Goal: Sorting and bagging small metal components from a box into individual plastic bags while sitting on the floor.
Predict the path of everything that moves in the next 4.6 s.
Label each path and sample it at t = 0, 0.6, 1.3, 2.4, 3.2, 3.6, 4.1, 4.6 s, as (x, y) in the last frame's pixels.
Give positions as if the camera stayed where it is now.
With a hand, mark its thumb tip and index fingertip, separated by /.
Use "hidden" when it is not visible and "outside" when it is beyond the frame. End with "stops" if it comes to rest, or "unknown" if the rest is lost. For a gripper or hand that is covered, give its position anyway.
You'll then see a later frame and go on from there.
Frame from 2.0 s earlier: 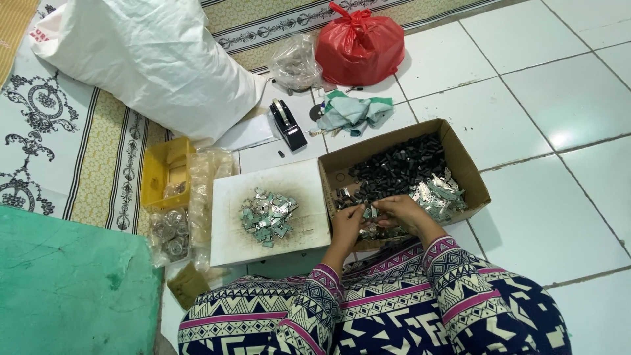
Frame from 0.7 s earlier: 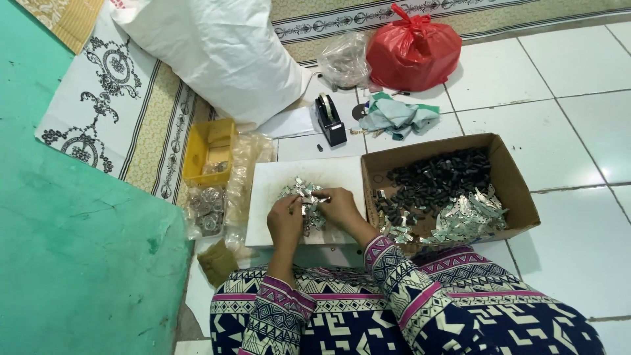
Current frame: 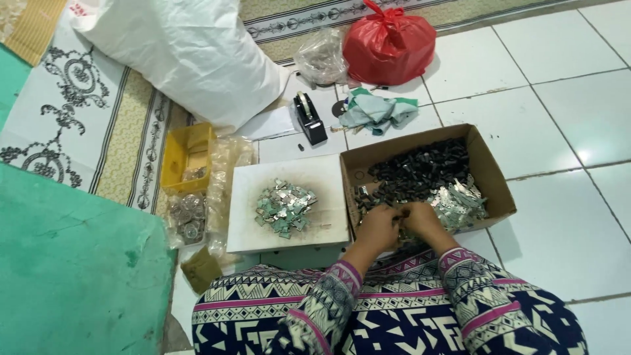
left hand: (395, 225)/(399, 217) (383, 235)/(382, 229) (390, 238)/(381, 225) (381, 231)/(378, 230) (388, 212)/(380, 206) (386, 212)/(382, 207) (387, 218)/(384, 214) (390, 219)/(386, 216)
right hand: (403, 223)/(400, 214) (399, 222)/(400, 221) (390, 225)/(390, 224) (395, 224)/(398, 226) (400, 207)/(397, 202) (403, 207)/(397, 203) (397, 211)/(394, 206) (393, 216)/(393, 209)

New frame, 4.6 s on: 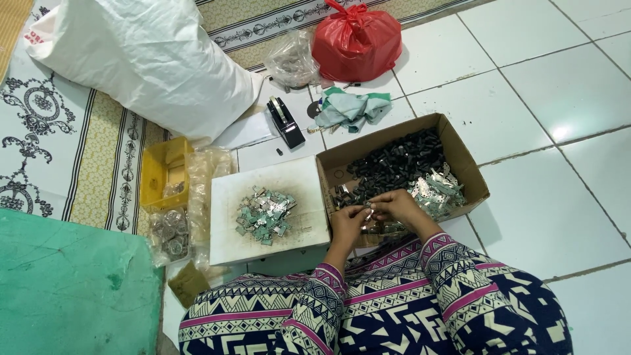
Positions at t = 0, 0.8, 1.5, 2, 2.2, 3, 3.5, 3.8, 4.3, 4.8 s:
bunch of small silver metal plates: (370, 209) (342, 210) (255, 206) hidden hidden hidden hidden hidden hidden hidden
left hand: (369, 211)/(365, 209) (341, 216)/(339, 213) (244, 216)/(241, 206) (307, 218)/(306, 205) (356, 221)/(361, 212) (366, 231)/(357, 225) (361, 218)/(359, 222) (362, 226)/(362, 229) (360, 218)/(360, 215) (356, 209)/(359, 203)
right hand: (372, 208)/(371, 201) (348, 213)/(348, 205) (271, 212)/(262, 204) (367, 206)/(362, 199) (383, 222)/(381, 217) (382, 210)/(382, 206) (375, 211)/(376, 205) (377, 210)/(378, 206) (374, 214)/(374, 209) (370, 206)/(371, 196)

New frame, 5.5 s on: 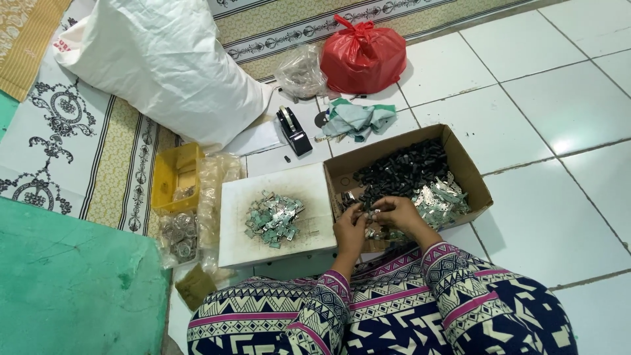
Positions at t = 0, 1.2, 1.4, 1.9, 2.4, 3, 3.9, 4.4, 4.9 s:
bunch of small silver metal plates: (371, 214) (293, 210) hidden hidden hidden hidden hidden hidden hidden
left hand: (363, 215)/(359, 205) (286, 234)/(284, 228) (332, 239)/(333, 233) (365, 233)/(366, 232) (367, 236)/(367, 227) (367, 232)/(365, 234) (360, 224)/(361, 198) (365, 237)/(363, 231) (363, 236)/(364, 237)
right hand: (374, 219)/(375, 206) (298, 215)/(296, 204) (343, 203)/(340, 193) (385, 225)/(382, 224) (384, 231)/(385, 234) (382, 232)/(381, 231) (378, 216)/(381, 210) (378, 214)/(380, 209) (383, 232)/(385, 231)

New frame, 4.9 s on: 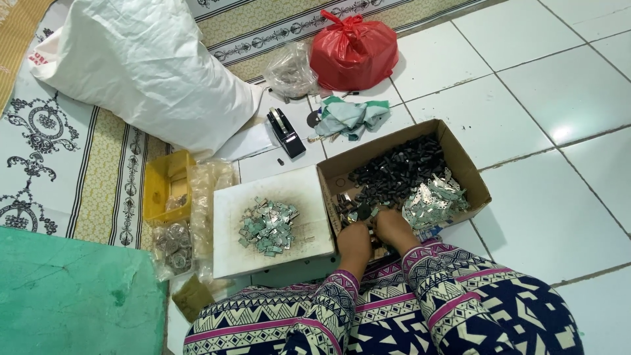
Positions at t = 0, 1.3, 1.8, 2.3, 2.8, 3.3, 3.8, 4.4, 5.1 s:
bunch of small silver metal plates: (374, 214) (364, 216) (366, 217) (366, 214) (367, 210) (348, 208) (282, 216) hidden hidden
left hand: (359, 235)/(360, 236) (363, 222)/(362, 221) (360, 218)/(359, 216) (355, 212)/(357, 211) (360, 221)/(359, 215) (346, 216)/(339, 205) (279, 229)/(269, 215) (195, 259)/(188, 253) (205, 249)/(205, 250)
right hand: (379, 230)/(381, 229) (365, 220)/(362, 208) (365, 217)/(364, 202) (369, 214)/(368, 197) (369, 209)/(370, 193) (351, 213)/(353, 190) (289, 222)/(286, 205) (233, 245)/(227, 235) (206, 245)/(200, 240)

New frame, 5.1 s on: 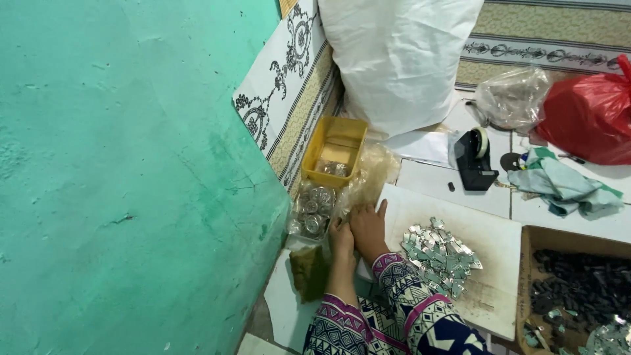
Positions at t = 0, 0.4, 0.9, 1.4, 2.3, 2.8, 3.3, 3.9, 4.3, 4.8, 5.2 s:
small clear plastic bag: (353, 204) (348, 203) (386, 212) (472, 279) (449, 283) (461, 300) (465, 291) (438, 279) (430, 272) (402, 246) (406, 245)
left hand: (348, 220)/(338, 218) (345, 214)/(336, 213) (351, 219)/(358, 222) (447, 261)/(427, 240) (429, 288)/(429, 273) (443, 306)/(447, 290) (461, 317)/(456, 286) (415, 288)/(421, 265) (418, 283)/(432, 284) (408, 264)/(413, 241) (420, 265)/(421, 246)
right hand: (359, 219)/(355, 211) (349, 222)/(344, 217) (395, 249)/(401, 223) (520, 296)/(509, 288) (453, 315)/(456, 277) (472, 302)/(482, 268) (466, 310)/(480, 269) (444, 302)/(451, 269) (441, 290)/(445, 262) (429, 278)/(439, 249) (437, 263)/(435, 252)

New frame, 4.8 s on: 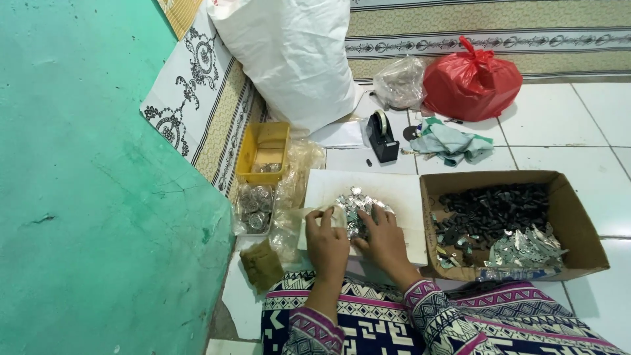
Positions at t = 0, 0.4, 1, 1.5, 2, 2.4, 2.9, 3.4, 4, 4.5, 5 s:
small clear plastic bag: (323, 217) (327, 215) (335, 220) (333, 223) (330, 222) (337, 213) (333, 218) (339, 217) (348, 222) (344, 224) (342, 224)
handful of silver metal pieces: hidden (362, 218) (377, 203) (341, 214) (334, 218) hidden hidden hidden hidden hidden hidden
handful of silver metal pieces: hidden hidden hidden hidden hidden hidden hidden (374, 223) (385, 211) (355, 211) (348, 215)
left hand: (332, 231)/(332, 209) (343, 229)/(339, 212) (341, 227)/(334, 213) (338, 227)/(330, 212) (336, 223)/(328, 208) (336, 223)/(329, 204) (331, 224)/(325, 207) (340, 225)/(332, 206) (351, 230)/(342, 209) stops
right hand: (357, 240)/(360, 212) (362, 225)/(358, 216) (372, 209)/(371, 199) (337, 214)/(331, 206) (340, 219)/(327, 211) (344, 220)/(348, 203) (367, 234)/(375, 204) (376, 229)/(370, 216) (383, 216)/(382, 208) (354, 217)/(349, 205) (352, 223)/(343, 208)

